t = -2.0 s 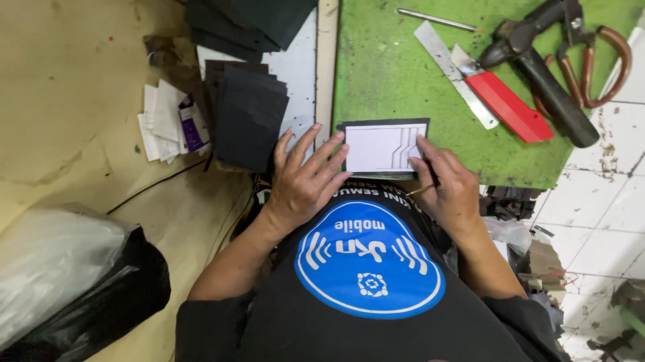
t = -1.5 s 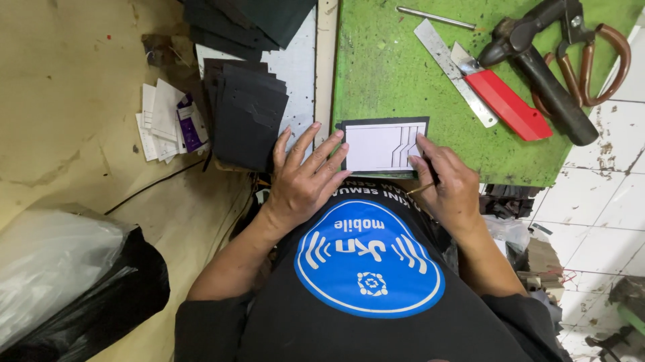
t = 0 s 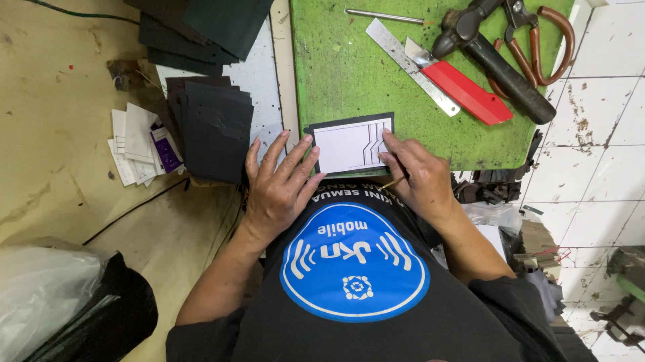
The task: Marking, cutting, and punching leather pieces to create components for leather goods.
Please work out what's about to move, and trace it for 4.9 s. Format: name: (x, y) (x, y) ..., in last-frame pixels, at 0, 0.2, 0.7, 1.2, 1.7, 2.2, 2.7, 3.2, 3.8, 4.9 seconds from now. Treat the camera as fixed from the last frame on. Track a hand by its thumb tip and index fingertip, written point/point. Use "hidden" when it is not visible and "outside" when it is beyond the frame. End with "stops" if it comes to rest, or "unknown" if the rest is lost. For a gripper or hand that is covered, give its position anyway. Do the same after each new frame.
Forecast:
thin gold marking pen: (394, 182) (393, 182) (394, 184) (392, 184) (395, 183) (392, 186) (390, 184) (455, 135) (413, 145) (420, 152)
left hand: (323, 172)/(319, 150) (323, 172)/(320, 150) (323, 173)/(319, 151) (323, 173)/(320, 152) (324, 173)/(321, 150) (325, 174)/(322, 153) (346, 168)/(334, 157) (357, 175)/(380, 145) (376, 162)/(380, 140) (377, 164)/(379, 140)
right hand: (381, 153)/(380, 137) (380, 153)/(379, 137) (382, 156)/(381, 139) (382, 157)/(381, 140) (383, 155)/(380, 137) (380, 157)/(379, 139) (382, 159)/(380, 142) (475, 137)/(443, 132) (423, 151)/(415, 140) (413, 150)/(405, 141)

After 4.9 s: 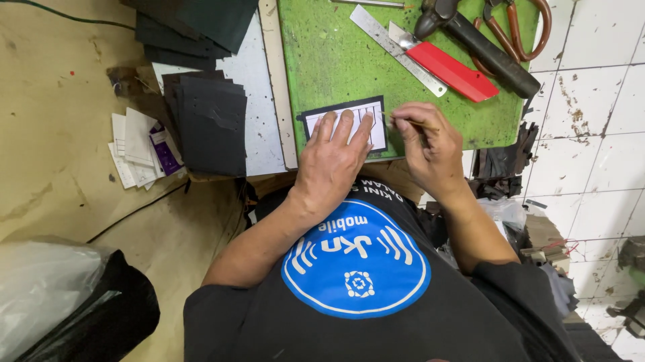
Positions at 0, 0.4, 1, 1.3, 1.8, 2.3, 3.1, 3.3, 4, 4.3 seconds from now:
thin gold marking pen: (407, 122) (396, 121) (388, 140) (382, 153) (379, 162) (389, 128) (368, 143) (364, 150) (378, 156) (366, 161)
left hand: (368, 143)/(368, 117) (367, 143)/(368, 117) (365, 143)/(366, 117) (363, 144)/(366, 118) (363, 145)/(367, 119) (355, 144)/(361, 119) (355, 143)/(359, 124) (355, 144)/(359, 125) (340, 149)/(354, 126) (338, 150)/(353, 125)
right hand: (400, 120)/(392, 112) (391, 118)/(384, 114) (388, 142)/(381, 137) (378, 153)/(370, 148) (385, 168)/(378, 164) (389, 129)/(380, 122) (376, 154)/(368, 147) (370, 162)/(362, 154) (392, 162)/(383, 158) (373, 162)/(367, 159)

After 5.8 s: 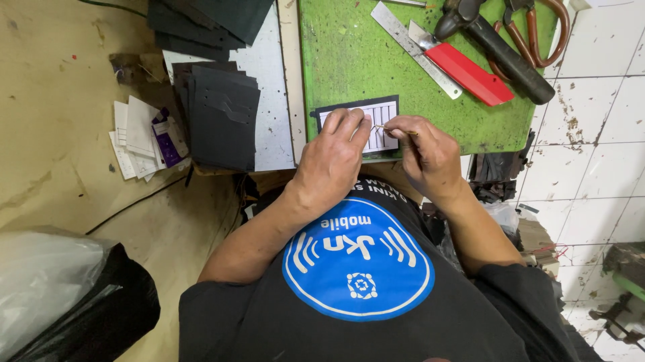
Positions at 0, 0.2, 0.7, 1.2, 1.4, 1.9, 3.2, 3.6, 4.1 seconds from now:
white paper template with slots: (363, 128) (364, 127) (367, 131) (367, 78) (355, 12) (337, 43) stops
black rectangular leather piece: (357, 104) (357, 104) (357, 104) (357, 104) (357, 104) (355, 135) (339, 135) stops
thin gold marking pen: (389, 129) (390, 129) (432, 107) outside stops
slim steel hole punch: (405, 2) (405, 2) (405, 2) (405, 2) (405, 2) (417, 6) (344, 162) (323, 163) (323, 166)
left hand: (354, 149)/(367, 122) (355, 147)/(368, 121) (362, 146)/(358, 112) (349, 65)/(346, 51) outside (348, 129)/(320, 106) (354, 160)/(355, 154) (335, 163)/(334, 156) (336, 165)/(336, 158)
right hand: (393, 128)/(389, 131) (391, 128)/(389, 131) (422, 101)/(415, 99) (435, 21)/(431, 1) (427, 12)/outside (439, 10)/(457, 23) (378, 144)/(383, 131) (457, 67)/(484, 45) (455, 62)/(479, 41)

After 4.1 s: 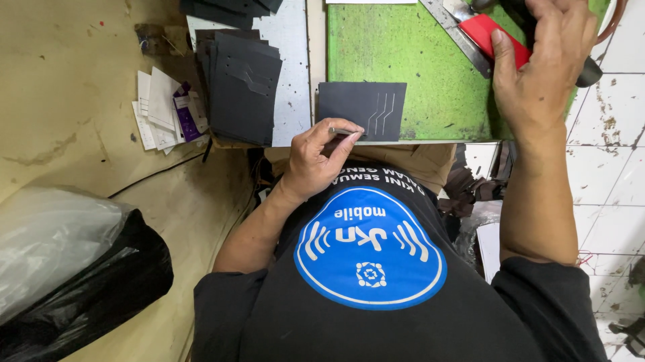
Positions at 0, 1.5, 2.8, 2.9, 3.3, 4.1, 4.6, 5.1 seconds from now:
slim steel hole punch: (345, 131) (367, 148) (361, 140) (362, 141) (372, 145) (383, 150) (366, 139) (375, 136)
dark ball-peen hammer: (534, 25) (440, 179) (429, 132) (430, 133) (432, 130) (439, 165) (433, 128) (432, 127)
left hand: (356, 137)/(357, 130) (373, 144)/(377, 135) (372, 137)/(375, 134) (372, 138)/(376, 134) (374, 139)/(381, 136) (377, 141)/(381, 136) (376, 140)/(381, 135) (381, 136)/(386, 133)
right hand: (496, 26)/(526, 2) (434, 206)/(425, 170) (421, 140)/(419, 115) (422, 140)/(420, 115) (429, 140)/(427, 115) (441, 177)/(438, 146) (430, 136)/(429, 109) (430, 133)/(428, 108)

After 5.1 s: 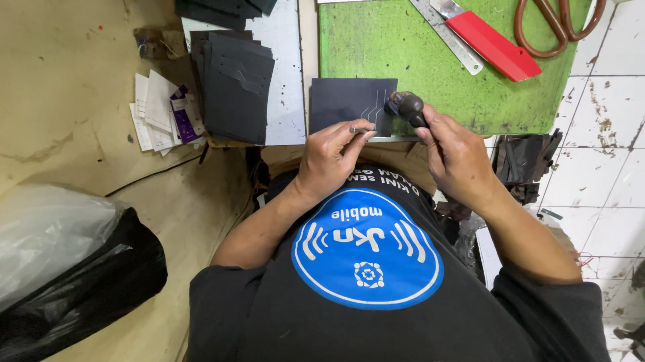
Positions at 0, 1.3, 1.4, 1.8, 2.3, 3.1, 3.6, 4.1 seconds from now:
black rectangular leather piece: (353, 105) (353, 105) (353, 105) (353, 105) (353, 105) (362, 112) (360, 106) (425, 55)
slim steel hole punch: (361, 130) (383, 138) (385, 142) (318, 126) (307, 116) (287, 97) (279, 105) hidden
dark ball-peen hammer: (421, 125) (434, 187) (458, 217) (464, 108) (468, 86) (457, 83) stops
left hand: (370, 133)/(375, 129) (375, 139)/(382, 133) (375, 140)/(382, 134) (331, 132)/(338, 124) (347, 133)/(351, 120) (289, 117)/(308, 111) (285, 118)/(305, 122) (368, 117)/(375, 97)
right hand: (418, 129)/(415, 105) (441, 192)/(431, 156) (446, 210)/(439, 165) (460, 117)/(465, 83) (448, 83)/(460, 60) (375, 133)/(368, 110) (385, 117)/(368, 99) (448, 75)/(442, 56)

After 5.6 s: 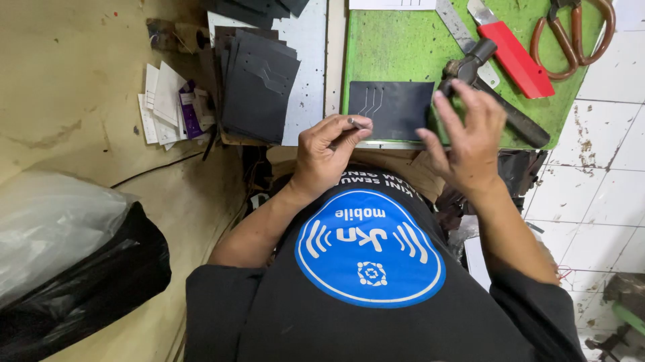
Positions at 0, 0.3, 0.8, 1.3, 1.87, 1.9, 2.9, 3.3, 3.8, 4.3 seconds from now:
slim steel hole punch: (357, 123) (355, 124) (356, 125) (374, 138) hidden hidden hidden hidden hidden hidden
dark ball-peen hammer: (494, 99) (493, 95) (494, 96) (485, 97) (432, 183) (431, 183) (429, 131) (429, 130) (429, 131) (441, 172)
left hand: (370, 130)/(374, 122) (367, 131)/(367, 121) (367, 133)/(367, 121) (371, 138)/(378, 128) (377, 140)/(386, 132) (377, 140)/(386, 132) (359, 130)/(363, 128) (359, 129)/(364, 129) (360, 131)/(365, 128) (365, 136)/(374, 131)
right hand: (421, 125)/(433, 90) (445, 110)/(464, 81) (455, 105)/(475, 75) (473, 97)/(485, 75) (428, 184)/(423, 153) (428, 184)/(423, 152) (424, 135)/(424, 115) (423, 134)/(422, 114) (424, 135)/(423, 116) (436, 177)/(432, 145)

